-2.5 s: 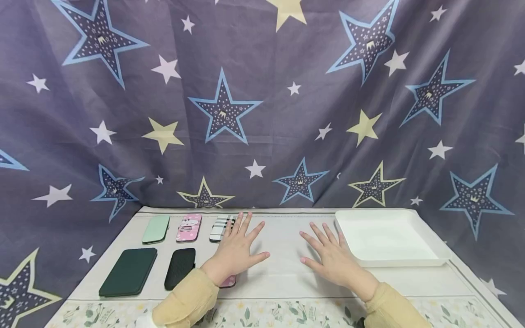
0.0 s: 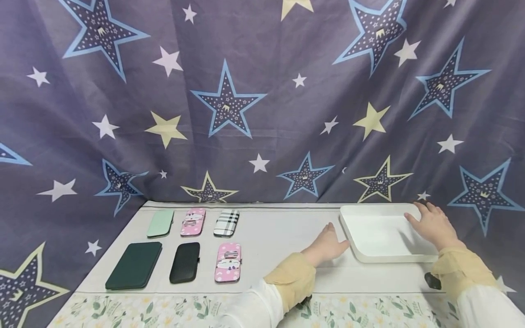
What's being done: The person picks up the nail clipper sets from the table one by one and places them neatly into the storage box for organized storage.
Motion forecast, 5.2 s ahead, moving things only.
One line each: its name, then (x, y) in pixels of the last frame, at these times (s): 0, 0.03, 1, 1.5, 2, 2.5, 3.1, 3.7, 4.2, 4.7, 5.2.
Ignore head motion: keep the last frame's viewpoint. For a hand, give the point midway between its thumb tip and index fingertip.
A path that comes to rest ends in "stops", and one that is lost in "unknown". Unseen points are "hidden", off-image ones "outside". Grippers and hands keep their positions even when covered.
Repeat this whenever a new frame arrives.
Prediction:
white rectangular storage tray: (392, 233) (392, 233) (393, 232) (392, 233) (392, 237) (385, 238) (375, 237) (367, 238) (363, 240) (357, 242) (348, 242)
left hand: (332, 230) (333, 230) (353, 239) (357, 239) (357, 243) (345, 243) (332, 241) (323, 243) (317, 246) (309, 246) (300, 246)
right hand: (402, 207) (403, 207) (427, 226) (428, 226) (429, 230) (423, 232) (413, 232) (407, 232) (403, 234) (396, 233) (386, 234)

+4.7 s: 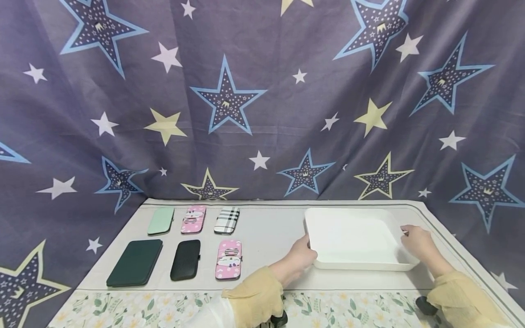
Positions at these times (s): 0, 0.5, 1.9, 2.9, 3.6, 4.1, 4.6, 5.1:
white rectangular storage tray: (358, 239) (349, 239) (322, 244) (306, 251) (302, 254) stops
left hand: (310, 243) (300, 243) (267, 250) (249, 260) (245, 262) (245, 263) (245, 262) (248, 260)
right hand: (396, 230) (386, 231) (360, 235) (345, 241) (342, 244) (340, 242) (333, 234) (334, 229)

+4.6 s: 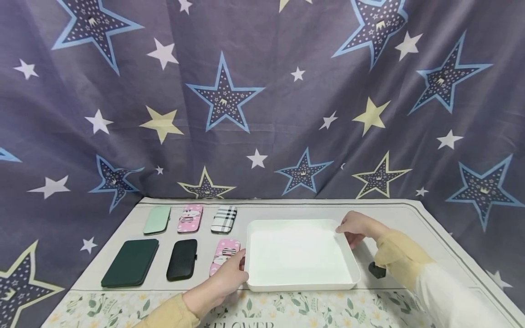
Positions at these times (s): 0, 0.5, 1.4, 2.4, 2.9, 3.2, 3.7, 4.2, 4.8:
pink cartoon nail clipper case: (225, 256) (225, 256) (225, 256) (225, 261) (226, 259) (227, 258) (227, 258) (226, 251) (240, 229)
left hand: (242, 262) (245, 259) (231, 239) (225, 245) (223, 244) (222, 242) (219, 245) (219, 237) (229, 215)

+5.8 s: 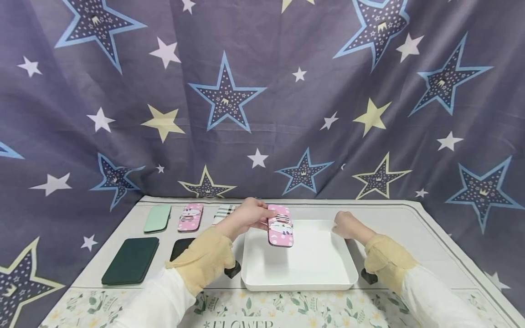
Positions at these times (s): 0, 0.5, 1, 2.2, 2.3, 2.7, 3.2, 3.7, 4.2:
pink cartoon nail clipper case: (280, 226) (295, 227) (308, 236) (332, 252) stops
left hand: (268, 211) (282, 214) (296, 223) (317, 240) (317, 241) (317, 241) (314, 241) stops

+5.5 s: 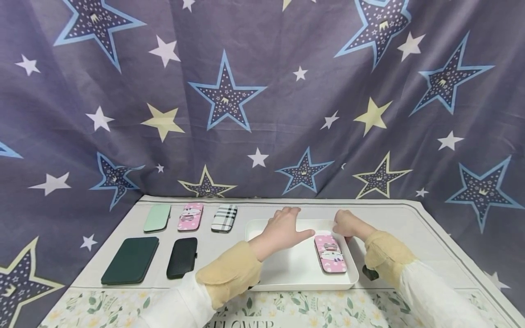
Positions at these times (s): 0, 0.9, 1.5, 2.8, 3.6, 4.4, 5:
left hand: (299, 219) (263, 219) (221, 217) (180, 234) (181, 241) (181, 244) (176, 241)

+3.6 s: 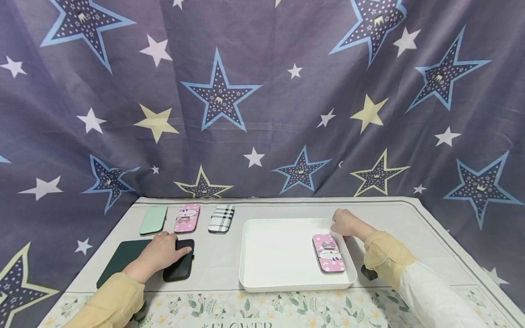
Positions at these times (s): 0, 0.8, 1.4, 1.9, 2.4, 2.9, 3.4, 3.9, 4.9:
black nail clipper case: (179, 261) (179, 261) (178, 261) (179, 260) (181, 258) (187, 256) (197, 247) (205, 238) (225, 222)
left hand: (177, 243) (177, 246) (172, 243) (171, 242) (172, 240) (179, 239) (190, 231) (198, 220) (218, 203)

